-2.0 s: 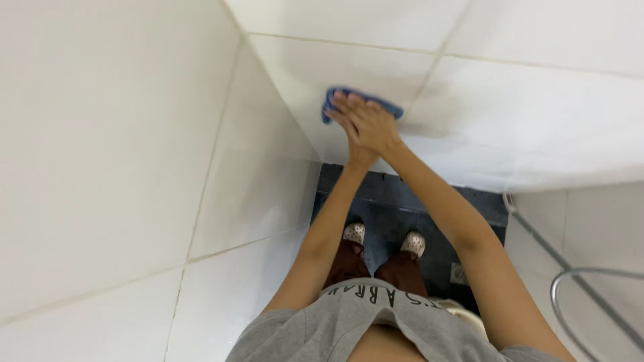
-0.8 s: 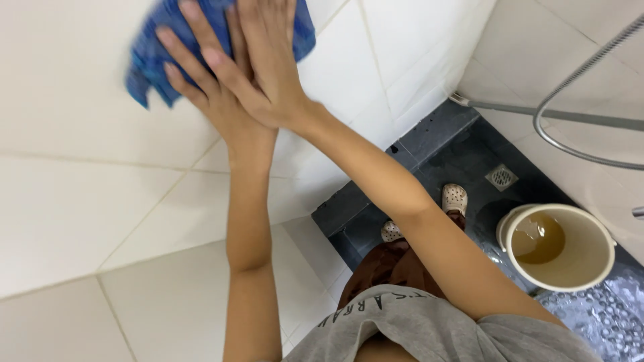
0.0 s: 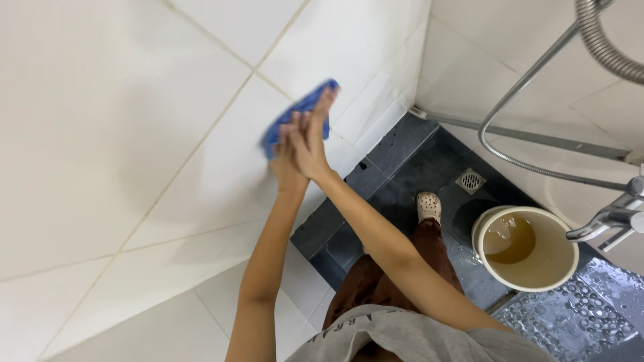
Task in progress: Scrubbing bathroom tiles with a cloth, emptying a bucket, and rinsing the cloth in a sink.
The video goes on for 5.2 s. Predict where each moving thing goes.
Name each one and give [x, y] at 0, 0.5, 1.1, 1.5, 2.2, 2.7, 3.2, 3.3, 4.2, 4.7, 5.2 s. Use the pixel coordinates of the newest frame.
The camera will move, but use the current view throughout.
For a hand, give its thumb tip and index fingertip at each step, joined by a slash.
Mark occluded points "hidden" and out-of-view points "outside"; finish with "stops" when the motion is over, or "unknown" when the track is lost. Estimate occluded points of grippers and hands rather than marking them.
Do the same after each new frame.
blue cleaning cloth: [299, 119] outside [350, 17] outside [311, 129] [189, 240] [264, 211] [291, 189] [233, 231] [291, 216] [256, 255]
left hand: [315, 144]/[304, 116] [311, 7]/outside [346, 50]/[359, 10] [391, 7]/outside [307, 160]/[307, 136] [281, 209]/[275, 188] [308, 213]/[301, 194] [308, 210]/[301, 189] [262, 214]/[248, 213] [294, 233]/[293, 219] [275, 267]/[266, 247]
right hand: [291, 122]/[327, 90] outside [348, 17]/outside outside [327, 124]/[347, 110] [185, 268]/[165, 253] [270, 222]/[268, 198] [290, 195]/[308, 172] [239, 251]/[235, 230] [301, 212]/[294, 204] [279, 233]/[270, 238]

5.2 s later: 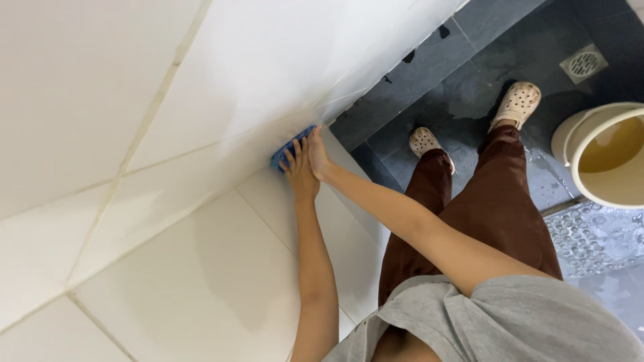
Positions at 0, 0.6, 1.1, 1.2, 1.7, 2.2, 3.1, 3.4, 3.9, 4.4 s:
blue cleaning cloth: [293, 148] outside [360, 82] [336, 101] outside outside outside outside [381, 79] [410, 40]
left hand: [314, 162]/[304, 140] outside [356, 98]/[359, 88] [336, 119]/[339, 108] [414, 18]/outside outside outside outside [369, 102]/[374, 86] [370, 96]/[372, 87]
right hand: [322, 124]/[307, 128] outside [394, 57]/[364, 53] [368, 78]/[338, 77] outside outside outside outside [417, 58]/[393, 57] [454, 21]/[431, 9]

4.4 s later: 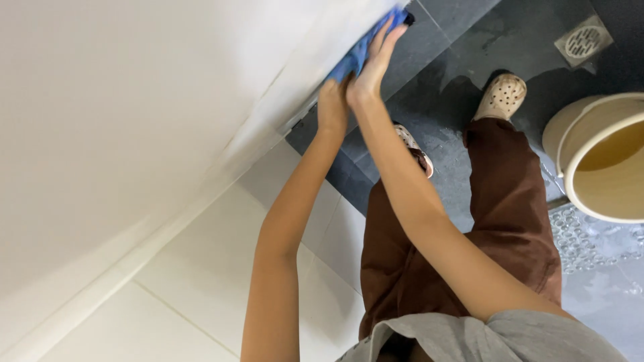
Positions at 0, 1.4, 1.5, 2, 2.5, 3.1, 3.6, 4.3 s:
blue cleaning cloth: [362, 48] outside [391, 17] [454, 16] [485, 19] outside [436, 41] outside
left hand: [328, 108]/[329, 98] [376, 51]/[385, 20] [367, 63]/[366, 42] [431, 86]/[437, 61] [478, 70]/[478, 45] [522, 10]/outside [461, 65]/[441, 48] [510, 28]/[496, 2]
right hand: [404, 37]/[380, 15] outside outside [458, 25]/outside [489, 25]/outside outside [423, 52]/[410, 39] outside

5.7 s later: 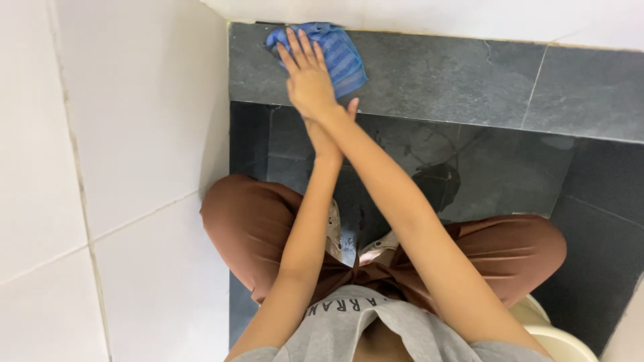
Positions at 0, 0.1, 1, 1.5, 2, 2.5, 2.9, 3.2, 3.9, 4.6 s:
blue cleaning cloth: [327, 56] [330, 57] [304, 44] [269, 34] [467, 70] [478, 51] [563, 96] [526, 162] hidden outside
left hand: [358, 101]/[316, 84] [370, 107]/[321, 86] [341, 73]/[283, 59] [324, 59]/[275, 57] [456, 138]/[451, 101] [502, 130]/[473, 85] [523, 140]/[540, 124] [556, 175]/[575, 163] unknown
right hand: [294, 78]/[284, 43] [304, 82]/[292, 50] [278, 57]/[268, 26] [249, 63]/[231, 44] [424, 73]/[440, 43] [442, 68]/[444, 37] [538, 104]/[555, 79] [537, 147]/[538, 135] unknown

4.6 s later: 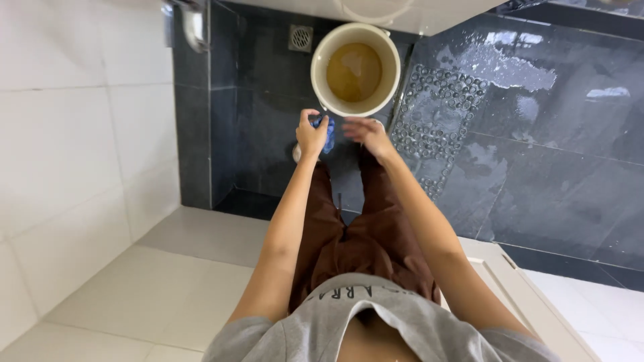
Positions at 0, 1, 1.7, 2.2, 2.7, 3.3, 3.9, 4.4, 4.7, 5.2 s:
blue cleaning cloth: [324, 134] [353, 107] [348, 118] [338, 122] [341, 125] [338, 126] [348, 122] [350, 128] [341, 118] [328, 90]
cream plastic bucket: [354, 71] [357, 56] [342, 75] [328, 77] [325, 71] [332, 65] [345, 51] [344, 57] [328, 72] [335, 48]
left hand: [324, 114]/[313, 111] [334, 96]/[339, 99] [333, 111]/[330, 112] [323, 116]/[322, 116] [327, 117]/[331, 117] [324, 114]/[334, 116] [337, 108]/[346, 111] [341, 117]/[347, 118] [324, 113]/[314, 111] [318, 80]/[295, 77]
right hand: [356, 127]/[347, 118] [387, 57]/[388, 62] [347, 71]/[349, 75] [324, 76]/[330, 82] [313, 80]/[320, 84] [305, 82]/[313, 87] [306, 82]/[315, 85] [310, 89]/[318, 90] [324, 71]/[332, 71] [350, 58]/[362, 50]

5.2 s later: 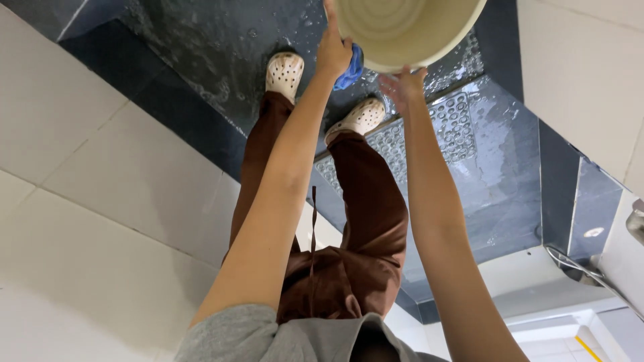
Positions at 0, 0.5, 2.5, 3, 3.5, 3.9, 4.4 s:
blue cleaning cloth: [350, 67] [360, 74] hidden hidden outside outside [346, 75]
cream plastic bucket: [404, 25] [398, 13] outside stops
left hand: [349, 38]/[327, 1] [358, 37]/[357, 26] unknown
right hand: [407, 62]/[422, 62] [461, 53]/[463, 44] unknown

